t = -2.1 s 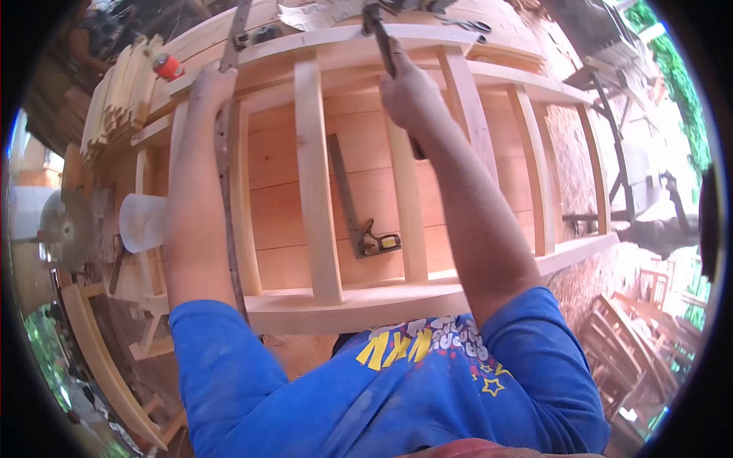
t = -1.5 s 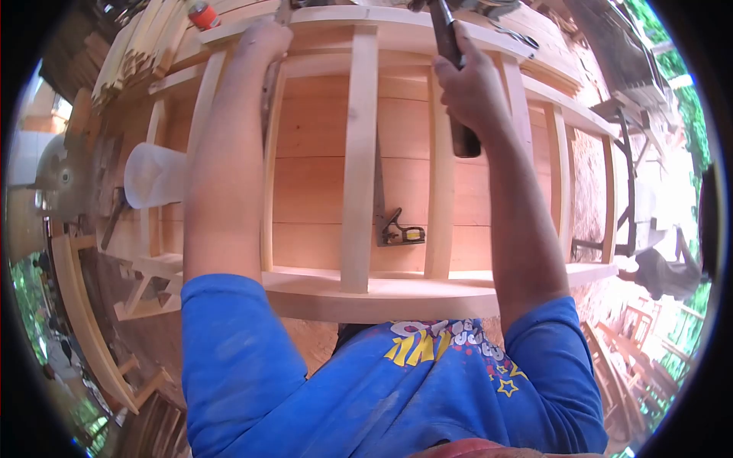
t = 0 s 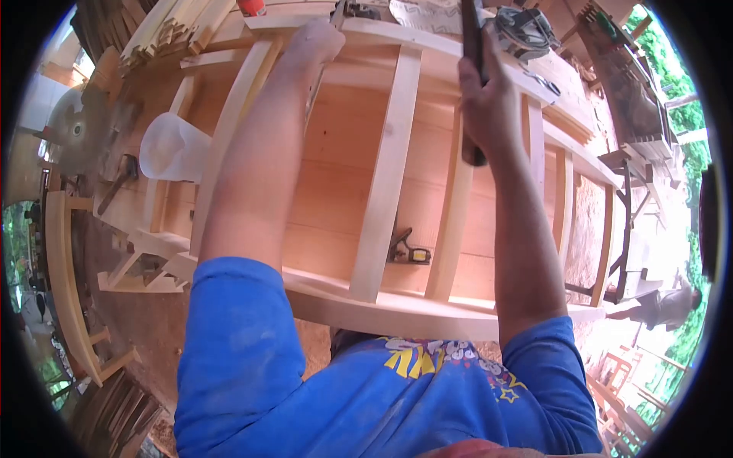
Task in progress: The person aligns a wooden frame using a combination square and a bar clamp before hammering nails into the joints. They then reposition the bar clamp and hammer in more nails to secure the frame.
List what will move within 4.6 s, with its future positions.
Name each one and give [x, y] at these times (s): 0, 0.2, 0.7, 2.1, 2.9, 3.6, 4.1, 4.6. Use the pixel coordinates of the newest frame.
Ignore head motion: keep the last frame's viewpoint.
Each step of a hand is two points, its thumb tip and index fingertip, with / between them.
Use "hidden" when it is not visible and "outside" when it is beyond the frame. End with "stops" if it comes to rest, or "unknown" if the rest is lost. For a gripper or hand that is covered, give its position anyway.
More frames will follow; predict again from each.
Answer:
claw hammer with dark handle and shiny steel head: [473, 63] [463, 62] [470, 55] [440, 85] stops
left hand: [330, 42]/[327, 41] [332, 38]/[329, 39] [333, 40]/[329, 38] [185, 143]/[181, 133] [186, 156]/[183, 146] [185, 151]/[184, 150] [165, 137]/[173, 129] [179, 72]/[185, 64]
right hand: [465, 63]/[487, 29] [455, 72]/[470, 35] [463, 60]/[476, 25] [425, 104]/[444, 92] stops

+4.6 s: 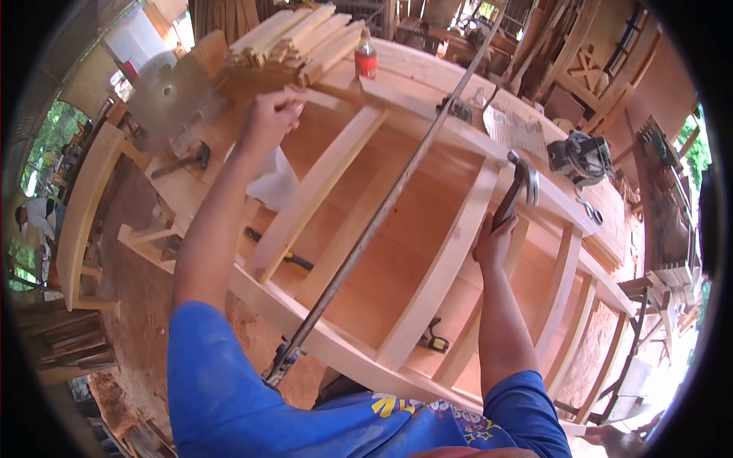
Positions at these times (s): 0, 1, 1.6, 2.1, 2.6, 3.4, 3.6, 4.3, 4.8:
left hand: [300, 107]/[306, 101] [364, 79]/[366, 73] [369, 81]/[369, 80] [362, 74]/[363, 73] [373, 74]/[371, 70] [376, 77]/[371, 59] stops
right hand: [489, 215]/[508, 212] [500, 218]/[524, 212] [502, 219]/[523, 212] [501, 219]/[520, 214] stops

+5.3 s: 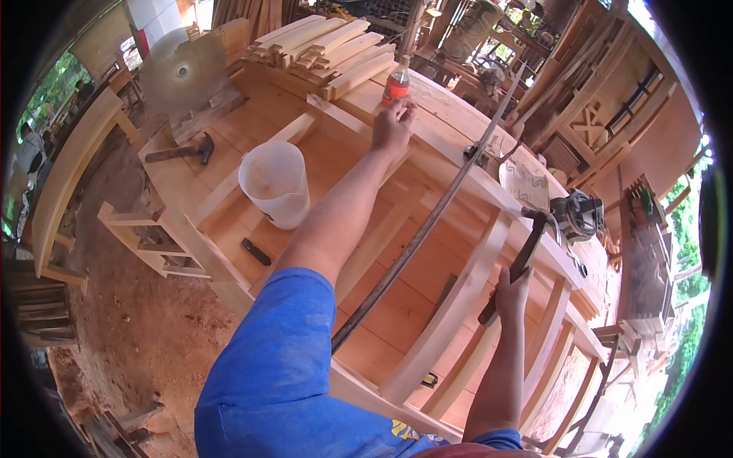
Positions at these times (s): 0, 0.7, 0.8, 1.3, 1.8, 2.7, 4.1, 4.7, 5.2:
claw hammer with dark handle and shiny steel head: [520, 260] [520, 260] [520, 261] [520, 261] [521, 260] [520, 259] [525, 259] [542, 255] [510, 224]
left hand: [413, 109]/[414, 108] [414, 109]/[415, 108] [414, 110]/[414, 108] [415, 110]/[415, 109] [414, 110]/[414, 109] [415, 111]/[415, 111] [401, 96]/[401, 95] [413, 107]/[412, 106] [412, 120]/[414, 121]
right hand: [505, 267]/[522, 264] [506, 268]/[519, 267] [505, 268]/[521, 264] [505, 268]/[523, 265] [505, 268]/[525, 265] [505, 267]/[520, 265] [511, 268]/[526, 265] [532, 255]/[537, 260] [495, 233]/[519, 204]

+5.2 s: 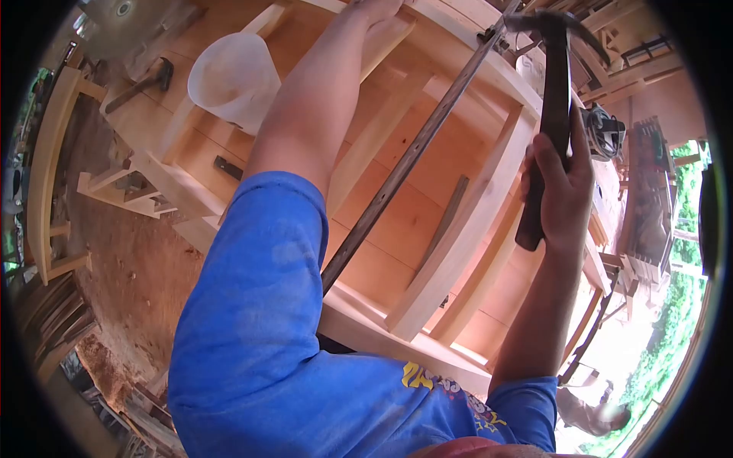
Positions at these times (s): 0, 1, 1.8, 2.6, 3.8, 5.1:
claw hammer with dark handle and shiny steel head: [553, 126] [498, 40] [487, 24] [461, 39] [596, 223] outside
left hand: outside outside outside outside outside [212, 433]/[215, 428]
right hand: [538, 135]/[562, 103] [481, 20]/outside [475, 2]/outside [448, 21]/[461, 12] [588, 253]/[614, 218] outside

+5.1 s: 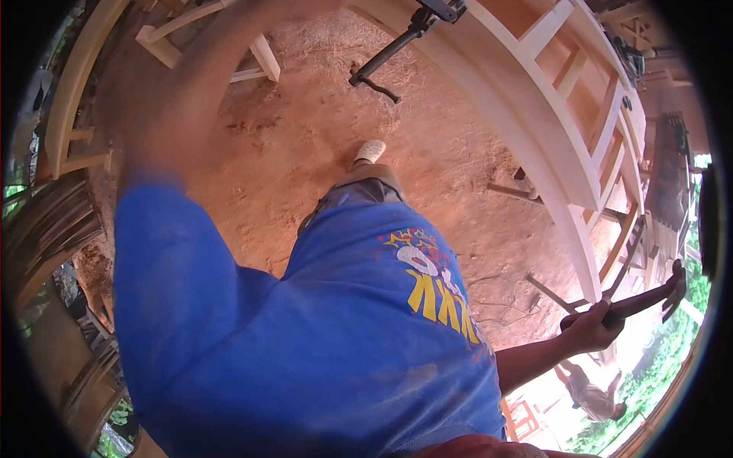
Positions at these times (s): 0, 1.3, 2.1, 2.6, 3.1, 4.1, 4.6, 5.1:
claw hammer with dark handle and shiny steel head: [628, 307] [626, 88] hidden outside outside outside outside outside
right hand: [607, 299]/[611, 309] [594, 44]/[620, 82] outside outside outside outside outside outside

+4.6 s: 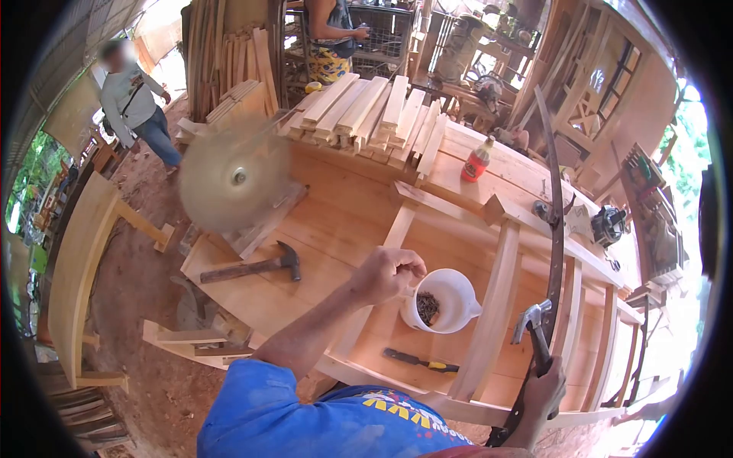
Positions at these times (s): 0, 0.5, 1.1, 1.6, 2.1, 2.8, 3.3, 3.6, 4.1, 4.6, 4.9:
claw hammer with dark handle and shiny steel head: [542, 355] [541, 353] [542, 353] [541, 353] [541, 354] [541, 354] [540, 355] [545, 340] [522, 257] [536, 249] [537, 248]
left hand: [407, 270]/[421, 271] [417, 272]/[427, 274] [417, 276]/[427, 277] [422, 276]/[429, 275] [432, 280]/[438, 267] [439, 270]/[440, 266] [469, 218]/[474, 200] [473, 221]/[482, 188] [489, 220]/[487, 196] stops
right hand: [538, 369]/[551, 362] [538, 368]/[550, 362] [538, 367]/[551, 362] [538, 367]/[550, 362] [538, 366]/[550, 362] [539, 366]/[550, 363] [534, 366]/[549, 361] [534, 349]/[553, 348] [517, 261]/[535, 263] [528, 253]/[544, 256] [527, 253]/[541, 258]

